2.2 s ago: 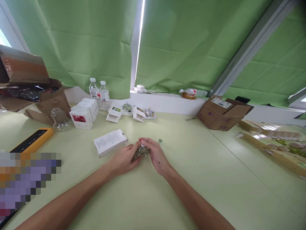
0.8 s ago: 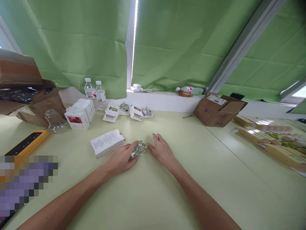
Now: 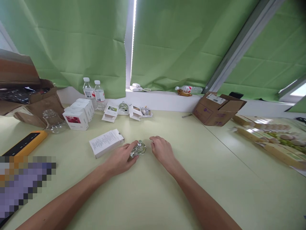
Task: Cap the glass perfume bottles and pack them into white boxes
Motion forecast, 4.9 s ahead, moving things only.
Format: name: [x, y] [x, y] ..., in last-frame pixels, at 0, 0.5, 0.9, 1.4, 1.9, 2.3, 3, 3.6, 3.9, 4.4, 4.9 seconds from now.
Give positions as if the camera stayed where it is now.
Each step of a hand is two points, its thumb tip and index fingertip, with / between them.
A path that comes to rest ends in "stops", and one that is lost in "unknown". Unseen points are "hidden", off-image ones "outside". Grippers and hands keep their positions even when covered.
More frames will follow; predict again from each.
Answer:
small silver bottle cap: [153, 142] [152, 140] [152, 137] [150, 133] [146, 134] [142, 136] [141, 142] stops
right hand: [155, 143]/[150, 140] [152, 142]/[149, 138] [150, 138]/[148, 133] [148, 136]/[147, 129] [147, 138]/[146, 131] [144, 141]/[143, 133] [141, 145]/[138, 138] [141, 145]/[138, 138] [141, 145]/[138, 139] stops

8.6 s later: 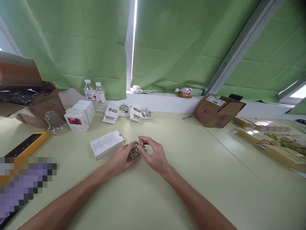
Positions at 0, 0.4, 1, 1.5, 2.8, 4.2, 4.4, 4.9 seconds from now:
round glass perfume bottle: [136, 151] [136, 152] [138, 151] [136, 152] [148, 140] [144, 139] [143, 141] [143, 143]
small silver bottle cap: [141, 142] [140, 143] [141, 143] [140, 144] [155, 130] [151, 138] [150, 139] [147, 141]
white perfume box with green picture: [107, 144] [107, 144] [107, 144] [108, 142] [129, 147] stops
left hand: [138, 157]/[141, 146] [137, 157]/[140, 148] [135, 150]/[134, 138] [120, 146]/[117, 134] [132, 154]/[136, 134] [135, 150]/[131, 138] [135, 150]/[129, 141] [136, 152]/[128, 143]
right hand: [141, 147]/[139, 139] [140, 147]/[140, 142] [139, 153]/[140, 151] [140, 154]/[144, 154] [151, 138]/[149, 137] [146, 146]/[144, 138] [145, 148]/[144, 141] [144, 151]/[144, 137]

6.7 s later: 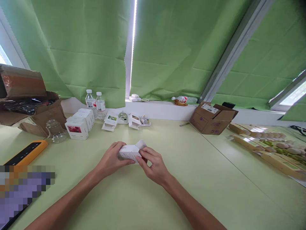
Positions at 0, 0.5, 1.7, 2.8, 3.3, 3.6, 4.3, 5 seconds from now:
left hand: [134, 161]/[128, 151] [133, 159]/[127, 151] [128, 157]/[130, 147] [125, 151]/[125, 147] [125, 151]/[126, 148] [129, 156]/[130, 148] [129, 157]/[130, 149] [127, 155]/[129, 150]
right hand: [139, 158]/[138, 161] [139, 160]/[133, 156] [145, 154]/[139, 150] [145, 153]/[141, 149] [142, 156]/[138, 145] [141, 155]/[137, 147] stops

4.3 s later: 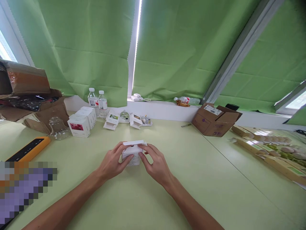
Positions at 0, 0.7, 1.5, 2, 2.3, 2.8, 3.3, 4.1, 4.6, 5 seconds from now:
left hand: [130, 156]/[131, 148] [128, 154]/[131, 149] [127, 152]/[130, 146] [128, 153]/[128, 142] [128, 153]/[126, 142] [127, 153]/[128, 148] [128, 153]/[128, 149] [128, 153]/[129, 146] stops
right hand: [143, 154]/[138, 146] [141, 156]/[138, 147] [142, 155]/[146, 140] [142, 155]/[139, 147] [142, 155]/[138, 147] [142, 155]/[138, 147] [142, 155]/[140, 146] [142, 156]/[141, 144] [141, 156]/[139, 145] [141, 154]/[139, 146]

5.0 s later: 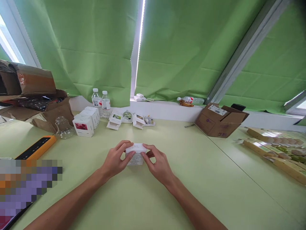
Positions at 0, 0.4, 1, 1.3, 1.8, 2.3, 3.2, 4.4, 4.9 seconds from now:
white perfume box with green picture: [136, 155] [136, 155] [135, 156] [135, 157] [135, 157] [136, 157] [141, 162] [85, 124] [80, 126]
left hand: [132, 153]/[134, 146] [132, 154]/[134, 146] [132, 154]/[134, 148] [132, 154]/[134, 148] [130, 152]/[134, 149] [129, 157]/[136, 149] [142, 170]/[144, 153] [95, 135]/[89, 125] [89, 133]/[85, 121]
right hand: [145, 154]/[143, 147] [145, 155]/[143, 146] [145, 155]/[143, 148] [146, 154]/[143, 149] [146, 153]/[143, 150] [148, 152]/[142, 147] [150, 162]/[142, 159] [146, 155]/[145, 163] [146, 155]/[147, 165]

